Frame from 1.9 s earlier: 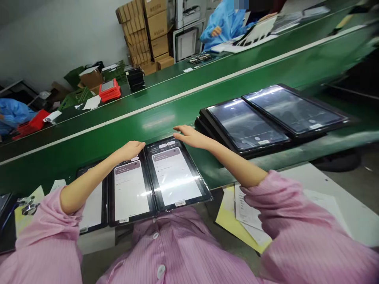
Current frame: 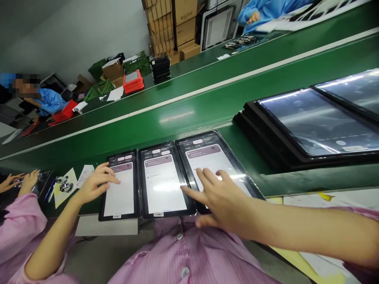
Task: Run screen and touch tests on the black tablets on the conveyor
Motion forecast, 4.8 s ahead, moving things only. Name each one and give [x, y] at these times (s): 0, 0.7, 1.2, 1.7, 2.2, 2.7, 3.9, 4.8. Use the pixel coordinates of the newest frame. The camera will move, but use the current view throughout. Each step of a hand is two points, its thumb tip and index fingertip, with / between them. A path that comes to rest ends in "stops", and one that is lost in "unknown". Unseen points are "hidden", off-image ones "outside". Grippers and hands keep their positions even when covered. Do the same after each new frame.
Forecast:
left hand: [113, 181]/[120, 180] [120, 191]/[127, 180] [126, 176]/[131, 165] [135, 166]/[140, 148] [135, 169]/[138, 166] [134, 169]/[137, 162] [164, 161]/[175, 155] [152, 165]/[156, 144]
right hand: [188, 214]/[180, 182] [184, 183]/[180, 161] [186, 187]/[180, 166] [234, 160]/[227, 151] [228, 150]/[227, 146] [228, 149]/[224, 142] [230, 149]/[226, 140] [230, 149]/[229, 140]

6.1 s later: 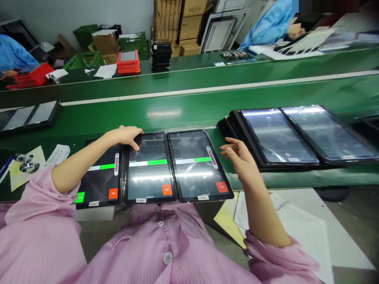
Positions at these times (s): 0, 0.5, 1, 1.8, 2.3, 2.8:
left hand: [138, 148]/[143, 135] [90, 175]/[91, 169] [84, 226]/[93, 199] [117, 162]/[121, 154] unknown
right hand: [224, 147]/[223, 140] [245, 182]/[239, 169] [220, 173]/[216, 159] [211, 159]/[205, 149] [210, 140]/[207, 135] [207, 139]/[206, 135]

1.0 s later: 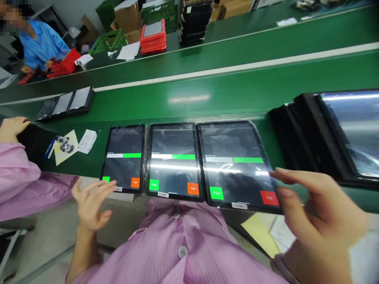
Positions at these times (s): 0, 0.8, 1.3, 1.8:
left hand: [110, 211]/[117, 187] [139, 153]/[143, 144] unknown
right hand: [275, 184]/[277, 167] [259, 162]/[251, 147] [259, 135]/[255, 129] [254, 134]/[253, 128]

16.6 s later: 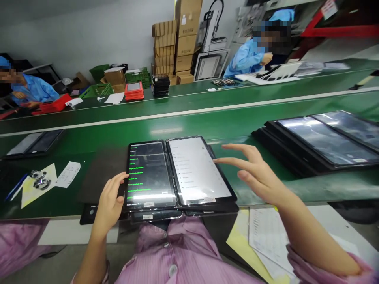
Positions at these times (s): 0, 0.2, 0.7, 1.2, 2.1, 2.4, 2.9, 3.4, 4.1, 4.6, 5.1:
left hand: [121, 199]/[128, 176] [123, 202]/[129, 178] [120, 200]/[121, 170] [125, 180]/[127, 167] [169, 162]/[173, 145] [169, 161]/[170, 145] [156, 144]/[155, 148] [160, 139]/[153, 147] unknown
right hand: [230, 174]/[209, 165] [210, 188]/[196, 174] [199, 193]/[191, 171] [224, 169]/[210, 160] [192, 147]/[187, 140] [194, 147]/[190, 139] [205, 135]/[195, 141] [193, 135]/[189, 138] [201, 137]/[196, 135] [197, 135]/[195, 135] [197, 138]/[195, 124]

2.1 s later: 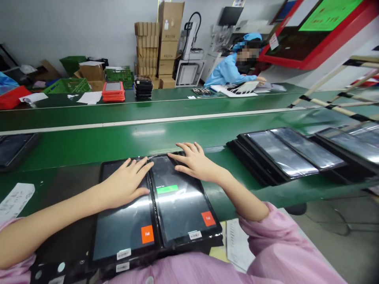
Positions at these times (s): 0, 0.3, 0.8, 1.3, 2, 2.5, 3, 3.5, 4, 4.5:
left hand: [150, 190]/[154, 166] [149, 187]/[151, 165] [135, 167]/[135, 168] [140, 158]/[133, 165] unknown
right hand: [175, 168]/[170, 157] [177, 167]/[173, 156] [188, 155]/[178, 159] [176, 152]/[172, 153] [184, 158]/[179, 153] [180, 156]/[178, 153] [179, 154]/[178, 138] [193, 172]/[189, 164] [195, 172]/[194, 169] [195, 172]/[192, 165]

